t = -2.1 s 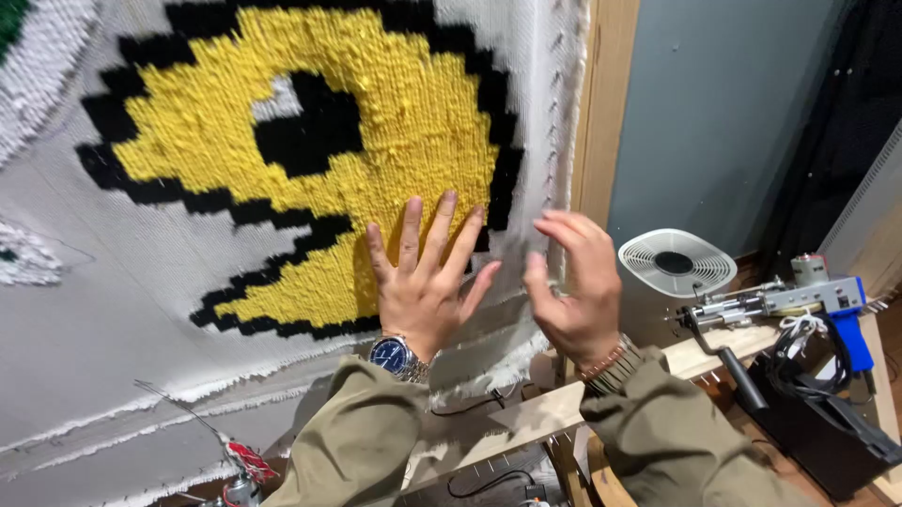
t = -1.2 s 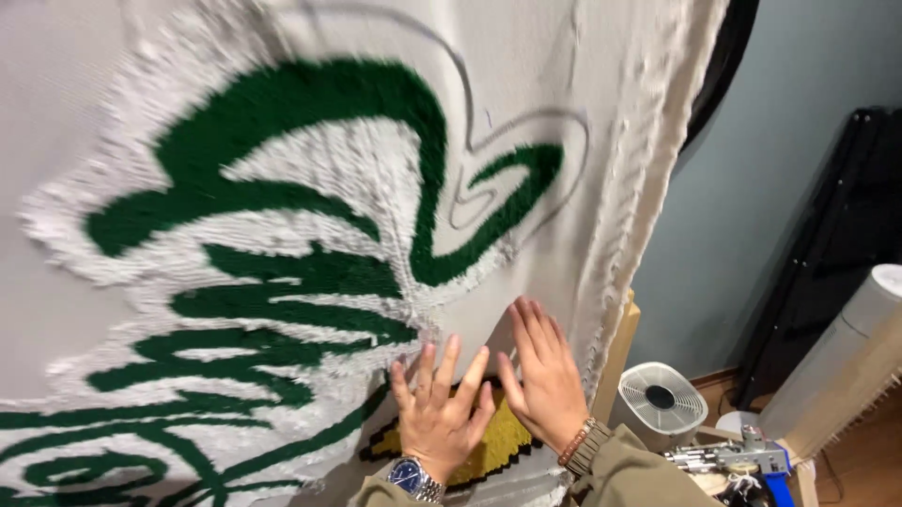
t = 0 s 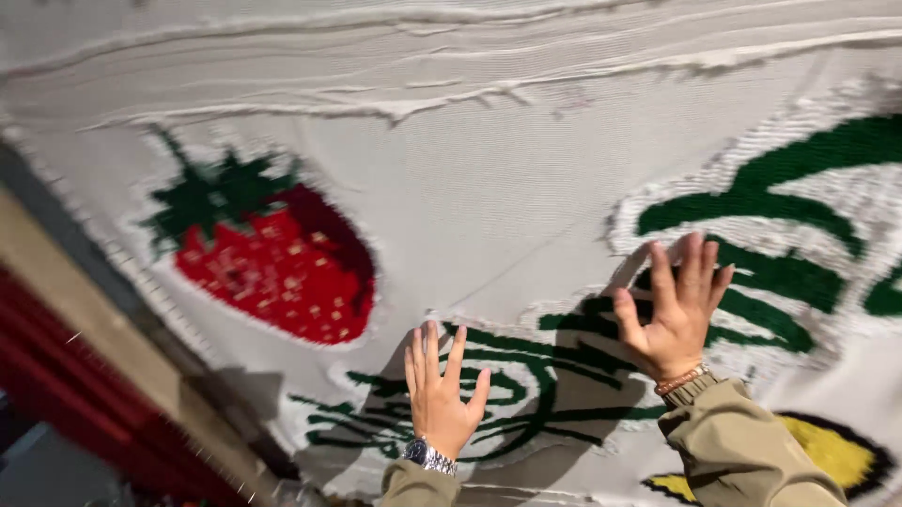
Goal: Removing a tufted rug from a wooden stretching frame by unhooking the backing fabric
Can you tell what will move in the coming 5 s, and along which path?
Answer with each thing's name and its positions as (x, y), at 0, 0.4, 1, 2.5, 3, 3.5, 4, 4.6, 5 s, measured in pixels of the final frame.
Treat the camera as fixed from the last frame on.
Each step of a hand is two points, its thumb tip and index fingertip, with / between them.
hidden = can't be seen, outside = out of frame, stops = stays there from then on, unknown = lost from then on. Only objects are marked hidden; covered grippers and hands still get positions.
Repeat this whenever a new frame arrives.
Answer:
white backing fabric with tufted designs: (521, 282) (521, 282) (521, 282) (521, 282) (521, 282) (521, 282) (731, 129) (787, 121) (796, 118)
left hand: (487, 372)/(463, 329) (388, 379)/(355, 342) (173, 279)/(129, 252) (446, 39)/outside (634, 15)/outside (696, 2)/outside outside outside outside
right hand: (618, 291)/(655, 245) (488, 291)/(477, 244) (294, 213)/(258, 173) outside outside outside outside outside outside

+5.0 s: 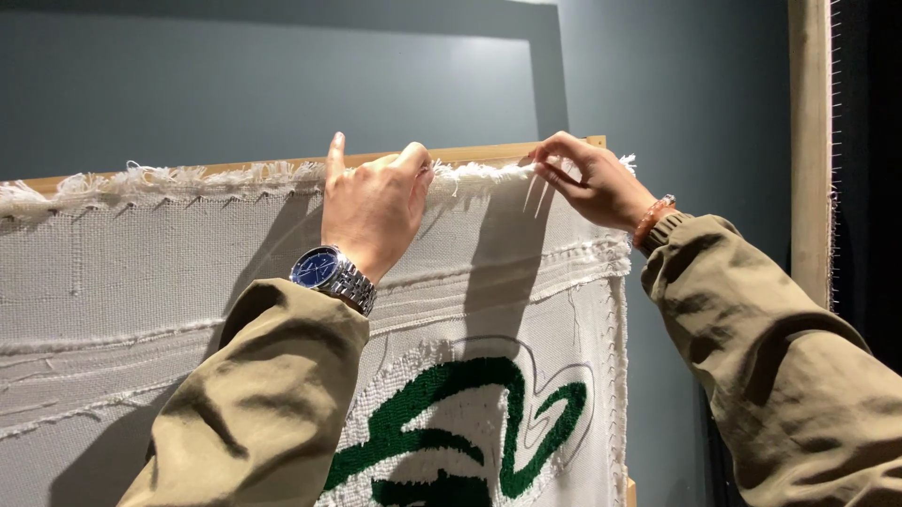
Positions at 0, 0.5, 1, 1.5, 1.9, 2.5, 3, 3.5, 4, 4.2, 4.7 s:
white backing fabric with tufted designs: (378, 373) (378, 369) (303, 408) (266, 430) (249, 443) (163, 451) (78, 481) outside outside outside outside
left hand: (426, 177)/(423, 176) (430, 193)/(426, 192) (299, 208)/(279, 168) (277, 213)/(273, 194) (237, 215)/(223, 205) outside outside outside outside outside outside
right hand: (534, 168)/(532, 159) (537, 186)/(526, 161) (378, 210)/(377, 187) (384, 197)/(368, 192) (241, 241)/(237, 216) (14, 218)/(10, 196) outside outside outside outside outside

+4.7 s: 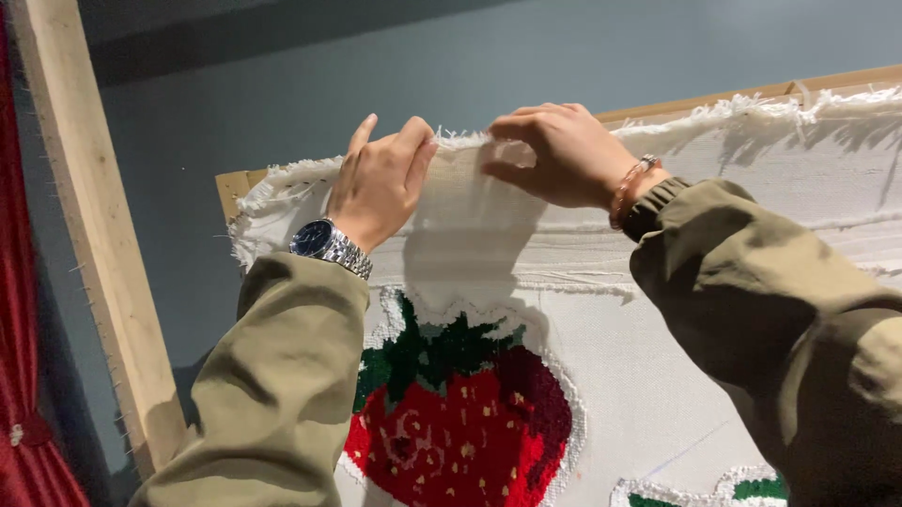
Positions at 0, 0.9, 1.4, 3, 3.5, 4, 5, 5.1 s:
white backing fabric with tufted designs: (578, 338) (553, 346) (544, 346) (504, 363) (484, 362) (544, 372) (645, 386) (666, 374)
left hand: (431, 141)/(423, 155) (330, 182)/(321, 170) (244, 228)/(260, 210) (220, 247)/(237, 219) (235, 191)/(239, 210) (269, 193)/(269, 204) (477, 206)/(454, 229) (483, 204)/(463, 237)
right hand: (482, 167)/(487, 143) (490, 149)/(493, 149) (488, 151)/(494, 150) unknown

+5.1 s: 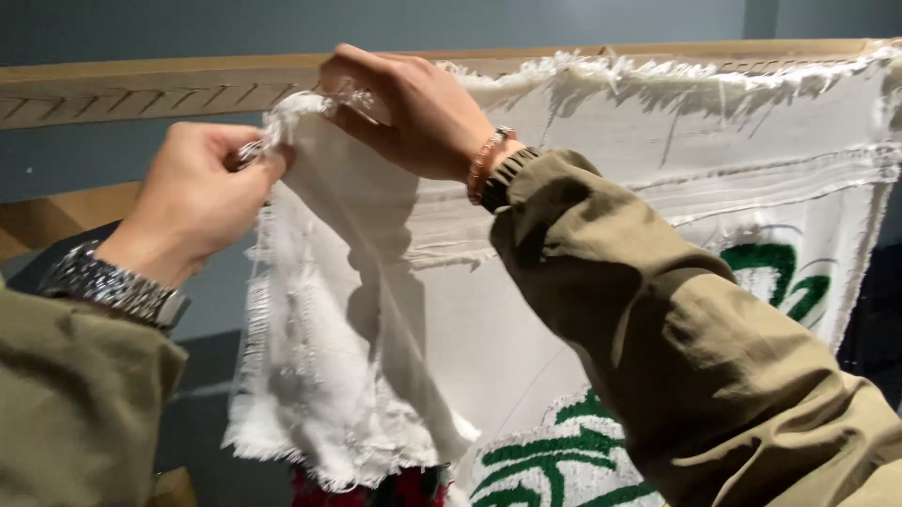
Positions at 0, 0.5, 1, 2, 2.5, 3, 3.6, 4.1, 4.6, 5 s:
white backing fabric with tufted designs: (500, 331) (556, 284) (600, 266) (656, 237) (672, 234) (731, 228) (740, 219) (756, 212) (728, 211) (745, 220)
left hand: (295, 148)/(268, 191) (296, 157)/(306, 182) (297, 182)/(316, 188) (370, 193)/(371, 179) (455, 183)/(439, 193) (561, 170)/(557, 147) (771, 87)/(793, 34) (777, 68)/(778, 69) (781, 81)/(772, 73) (832, 76)/(812, 65)
right hand: (327, 110)/(327, 86) (548, 89)/(543, 85) (636, 77)/(648, 37) (787, 71)/(778, 63) (766, 80)/(758, 72) (790, 71)/(774, 72) (795, 63)/(785, 58) (844, 68)/(850, 22) (890, 50)/(886, 47) (885, 39)/(884, 35)

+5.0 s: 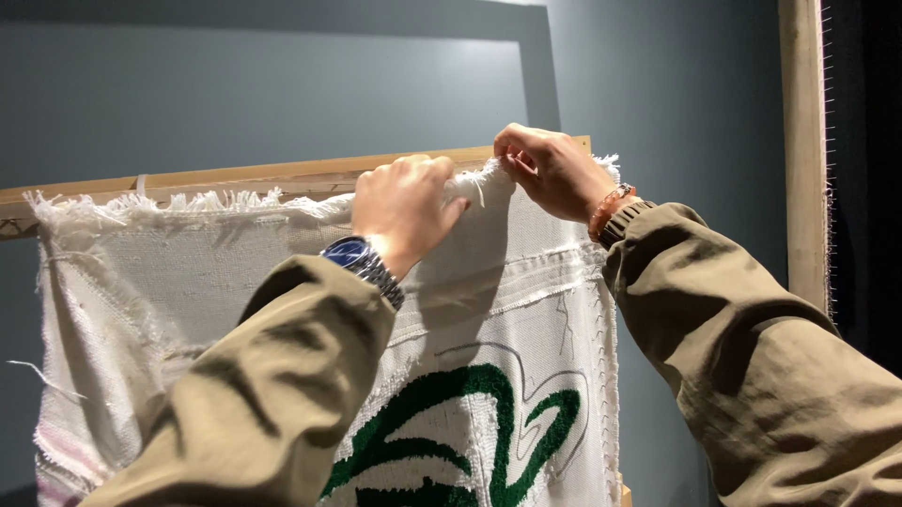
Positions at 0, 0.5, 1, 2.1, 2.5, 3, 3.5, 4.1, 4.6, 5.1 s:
white backing fabric with tufted designs: (402, 366) (405, 349) (404, 349) (396, 337) (372, 343) (380, 341) (365, 341) (369, 348) stops
left hand: (453, 203)/(441, 190) (440, 170)/(446, 179) (448, 167)/(441, 178) (435, 153)/(437, 162) (413, 182)/(416, 174) (410, 158)/(408, 159) (400, 176)/(385, 168) (372, 175)/(376, 180) (369, 160)/(380, 166) (363, 161)/(364, 169)
right hand: (506, 163)/(503, 159) (509, 166)/(505, 165) (503, 163)/(496, 162) (468, 189)/(460, 151) (443, 180)/(437, 173) (439, 160)/(438, 157) (432, 157)/(423, 158) (410, 178)/(415, 172) (405, 164)/(405, 168) (408, 161)/(405, 166)

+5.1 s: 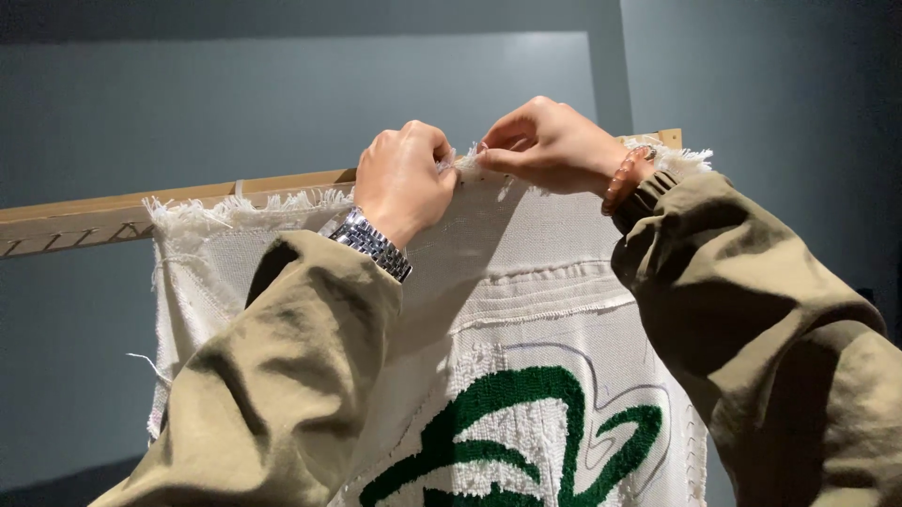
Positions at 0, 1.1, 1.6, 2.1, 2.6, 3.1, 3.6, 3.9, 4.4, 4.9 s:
white backing fabric with tufted designs: (451, 352) (468, 351) (471, 348) (481, 349) (482, 348) (479, 342) (462, 350) (461, 357) (468, 352) (469, 352)
left hand: (442, 163)/(443, 171) (417, 195)/(420, 204) (419, 186)/(426, 189) (425, 191)/(421, 192) (427, 199)/(432, 202) (431, 187)/(426, 193) (400, 215)/(387, 200) (399, 221)/(390, 207) (386, 194)/(402, 183) (381, 190)/(383, 201)
right hand: (489, 163)/(484, 168) (475, 179)/(471, 175) (473, 177)/(475, 173) (469, 173)/(467, 169) (457, 196)/(459, 191) (440, 179)/(460, 183) (451, 167)/(424, 167) (431, 200)/(433, 192) (444, 181)/(436, 179) (431, 183)/(428, 181)

